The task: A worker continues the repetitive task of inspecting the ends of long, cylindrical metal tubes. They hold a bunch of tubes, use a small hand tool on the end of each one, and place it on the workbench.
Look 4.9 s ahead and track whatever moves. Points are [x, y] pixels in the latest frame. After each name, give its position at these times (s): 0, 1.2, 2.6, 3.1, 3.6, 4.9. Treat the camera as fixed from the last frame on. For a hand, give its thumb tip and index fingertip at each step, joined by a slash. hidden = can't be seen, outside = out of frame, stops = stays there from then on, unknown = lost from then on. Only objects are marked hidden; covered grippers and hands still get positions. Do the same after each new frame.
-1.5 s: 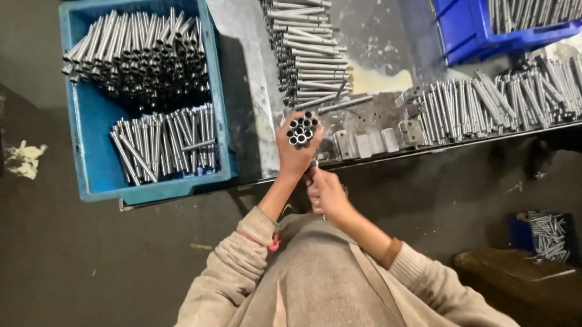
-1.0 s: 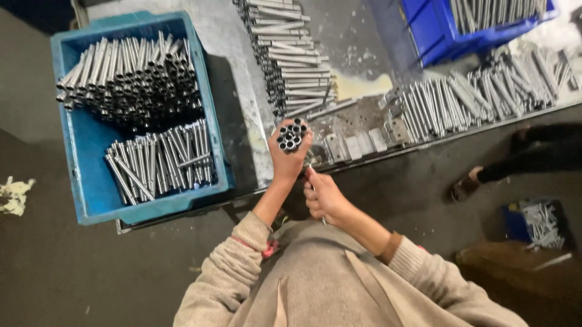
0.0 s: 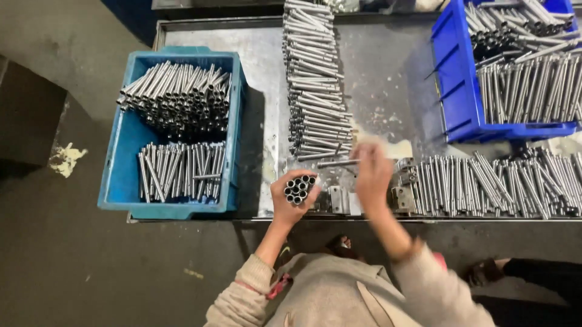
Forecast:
steel tube: hidden hidden [327, 195] [318, 248] [365, 209] hidden
left hand: [323, 183]/[315, 175] [313, 194]/[306, 192] [321, 194]/[319, 193] [323, 185]/[317, 194] [320, 192]/[315, 190] [325, 187]/[322, 177]
right hand: [366, 150]/[354, 154] [316, 257]/[305, 253] [330, 193]/[332, 195] [318, 221]/[311, 238] [360, 211]/[359, 203] [314, 220]/[307, 231]

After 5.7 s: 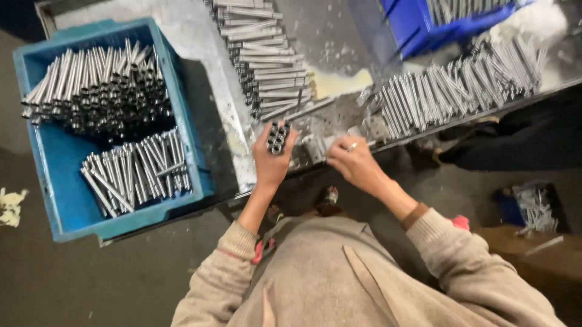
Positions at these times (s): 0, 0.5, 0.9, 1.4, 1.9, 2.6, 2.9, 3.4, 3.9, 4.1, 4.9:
bunch of steel tubes: [277, 137] [260, 138] [264, 136] [266, 134] [268, 138] [275, 132] [278, 131] [275, 127] [272, 133] [270, 135] [256, 138]
steel tube: hidden hidden hidden hidden hidden hidden [305, 118] [302, 184] [289, 186] [303, 183] [406, 100]
left hand: [293, 131]/[290, 127] [275, 127]/[276, 126] [279, 123]/[281, 125] [281, 123]/[282, 125] [282, 129]/[282, 129] [296, 121]/[290, 114] [298, 119]/[298, 114] [293, 118]/[295, 121] [290, 123]/[291, 123] [286, 126]/[287, 125] [274, 125]/[275, 123]
right hand: [326, 160]/[329, 157] [324, 157]/[326, 153] [326, 156]/[330, 152] [330, 157]/[332, 152] [329, 160]/[333, 158] [420, 77]/[429, 61] [304, 123]/[304, 126] [296, 165]/[293, 179] [287, 180]/[293, 194] [310, 189]/[302, 187] [393, 100]/[391, 97]

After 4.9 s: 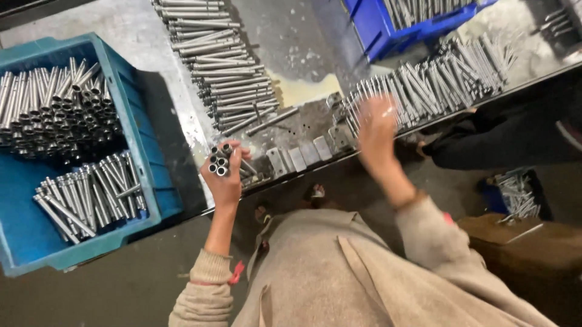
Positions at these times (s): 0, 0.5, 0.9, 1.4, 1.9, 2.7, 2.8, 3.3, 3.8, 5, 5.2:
bunch of steel tubes: [221, 161] [236, 164] [232, 153] [228, 153] [226, 159] [228, 154] [227, 155] [233, 155] [233, 157] [222, 152] [220, 153]
steel tube: hidden [264, 141] [271, 200] [267, 200] [300, 155] hidden hidden hidden hidden hidden hidden
steel tube: hidden hidden hidden hidden hidden hidden hidden [245, 141] [262, 150] [271, 165] [264, 193]
left hand: [239, 147]/[241, 144] [259, 150]/[257, 138] [253, 139]/[252, 132] [245, 143]/[243, 128] [242, 148]/[243, 132] [242, 143]/[243, 131] [239, 144]/[239, 139] [251, 145]/[247, 140] [258, 146]/[253, 142] [237, 139]/[240, 132] [236, 139]/[237, 130]
right hand: [364, 111]/[363, 107] [258, 146]/[261, 146] [265, 183]/[260, 197] [262, 179]/[259, 195] [305, 160]/[299, 154] [371, 97]/[390, 72] [359, 96]/[367, 77] [251, 159]/[243, 144] [256, 153]/[246, 143] [280, 158]/[266, 167] [261, 183]/[252, 195]

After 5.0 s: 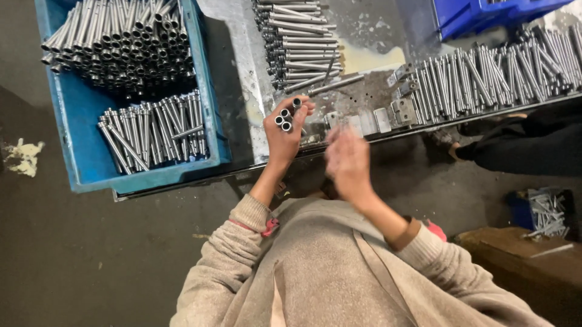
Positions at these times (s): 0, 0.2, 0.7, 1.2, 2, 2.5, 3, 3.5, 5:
bunch of steel tubes: [286, 116] [284, 117] [286, 116] [287, 114] [277, 112] [278, 117] [293, 106] [289, 110] [277, 107]
steel tube: [335, 138] [311, 168] [310, 176] [290, 184] [361, 148] hidden hidden hidden hidden
left hand: [306, 104]/[308, 98] [304, 105]/[307, 95] [303, 106]/[307, 93] [301, 106]/[309, 98] [294, 99]/[295, 98] [291, 101]/[311, 97] [283, 92]/[309, 87] [280, 100]/[309, 95] [293, 101]/[298, 107]
right hand: [347, 132]/[327, 140] [310, 157]/[298, 169] [304, 149]/[300, 166] [284, 179]/[296, 206] [343, 153]/[343, 150] [354, 101]/[346, 92] [308, 146]/[299, 161] [298, 140]/[294, 157] [484, 114]/[418, 125]

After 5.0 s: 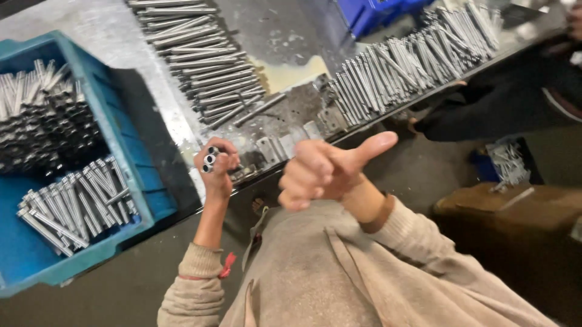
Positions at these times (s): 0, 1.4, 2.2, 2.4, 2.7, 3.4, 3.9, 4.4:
bunch of steel tubes: [211, 160] [217, 162] [206, 169] [201, 168] [204, 166] [202, 165] [211, 169] [219, 158]
steel tube: hidden hidden hidden hidden hidden hidden [230, 158] [251, 206]
left hand: [222, 152]/[235, 152] [197, 152]/[232, 133] [191, 166]/[225, 146] [188, 165]/[220, 144] [190, 161]/[220, 144] [187, 167]/[220, 138] [202, 158]/[227, 138] [210, 146]/[238, 140]
right hand: [381, 154]/[330, 170] [234, 188]/[241, 219] [266, 268]/[223, 235] outside outside/[204, 315] [286, 262]/[225, 259] [216, 165]/[223, 170] [244, 188]/[244, 204]

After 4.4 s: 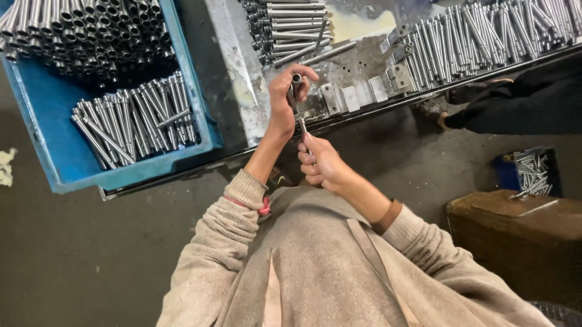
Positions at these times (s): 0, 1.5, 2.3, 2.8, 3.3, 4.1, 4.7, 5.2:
bunch of steel tubes: [295, 91] [274, 82] [284, 79] [287, 73] [286, 76] [278, 91] [282, 78] hidden
steel tube: hidden hidden [307, 140] [305, 137] [299, 124] [341, 98] hidden hidden
left hand: [290, 75]/[317, 75] [255, 75]/[281, 49] [268, 53]/[301, 53] [271, 49]/[306, 59] [267, 53]/[301, 61] [260, 73]/[289, 74] [287, 76]/[285, 57] [262, 53]/[294, 42]
right hand: [305, 132]/[302, 149] [342, 71]/[338, 59] [300, 113]/[300, 133] [297, 113]/[301, 136] [299, 117]/[303, 149] [328, 107]/[328, 100] [358, 63]/[353, 44] [303, 115]/[303, 133]

